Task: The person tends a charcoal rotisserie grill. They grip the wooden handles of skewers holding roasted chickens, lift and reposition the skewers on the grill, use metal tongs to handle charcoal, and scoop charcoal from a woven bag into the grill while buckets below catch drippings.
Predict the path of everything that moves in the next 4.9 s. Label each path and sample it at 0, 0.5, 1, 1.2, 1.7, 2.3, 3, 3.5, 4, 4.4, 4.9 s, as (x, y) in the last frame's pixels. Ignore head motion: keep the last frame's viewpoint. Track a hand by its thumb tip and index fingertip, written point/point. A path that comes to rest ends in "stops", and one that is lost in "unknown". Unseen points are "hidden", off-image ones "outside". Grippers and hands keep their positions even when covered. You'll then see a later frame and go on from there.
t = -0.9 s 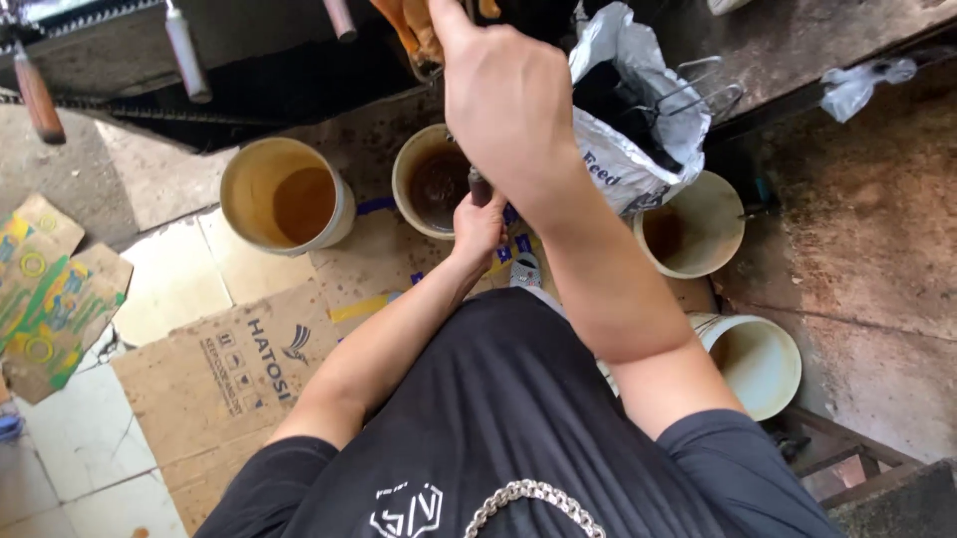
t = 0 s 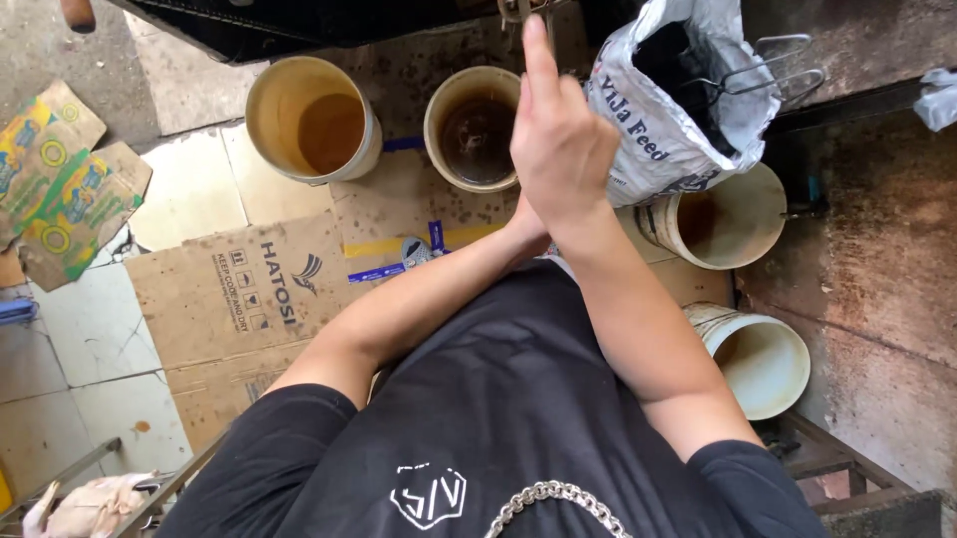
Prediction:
skewer with roasted chicken and dark wooden handle: (523, 12) (531, 22) (532, 25) (530, 25) (529, 30) (535, 24) (530, 19) (519, 18) (485, 13) outside outside
dark-handled knife: hidden (654, 16) (654, 12) (660, 11) hidden hidden outside outside outside outside outside
left hand: (574, 183)/(573, 177) (573, 187)/(557, 204) (568, 197)/(552, 208) (567, 196)/(551, 209) (564, 200)/(548, 214) (562, 201)/(544, 216) (561, 198)/(553, 211) (539, 203)/(538, 214) (480, 223)/(507, 253) (463, 216)/(488, 253) (470, 193)/(483, 216)
right hand: (527, 77)/(532, 15) (663, 81)/(674, 6) (665, 45)/outside (668, 37)/outside (642, 21)/outside (639, 18)/outside (569, 74)/(588, 17) (847, 87)/(839, 43) outside (903, 22)/(905, 27) outside

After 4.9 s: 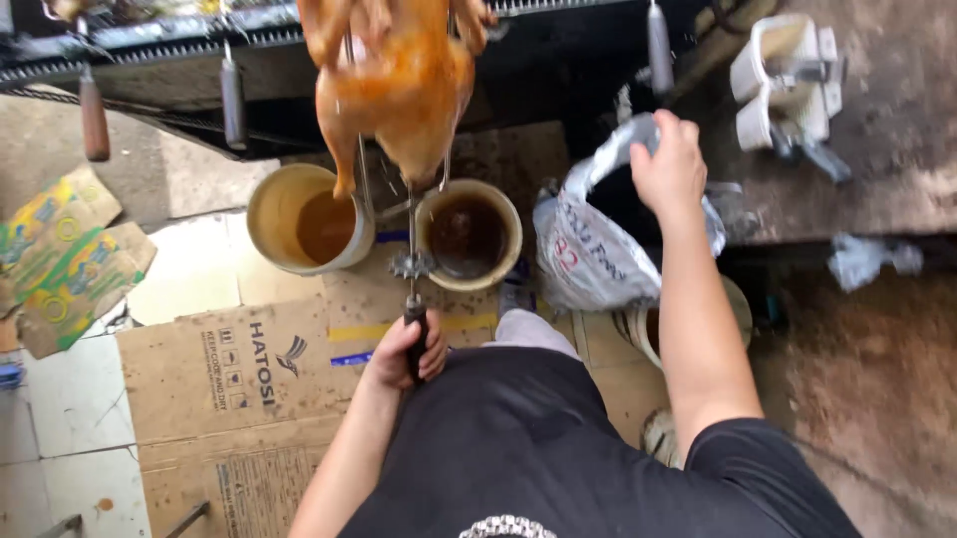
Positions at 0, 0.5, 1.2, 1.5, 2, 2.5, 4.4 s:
skewer with roasted chicken and dark wooden handle: (404, 120) (375, 124) (384, 146) (360, 157) (413, 139) (507, 137) hidden
skewer with gray handle: (659, 49) (649, 34) (518, 58) (500, 90) (501, 58) stops
left hand: (410, 328)/(424, 344) (411, 328)/(427, 334) (406, 331)/(428, 328) (387, 334)/(412, 328) (395, 256)/(446, 266) (452, 273)/(461, 279) (378, 349)/(377, 348)
right hand: (638, 145)/(661, 114) (638, 54)/(645, 49) (505, 50)/(512, 54) (503, 65)/(496, 81) (468, 266)/(463, 253) (532, 255)/(542, 255) unknown

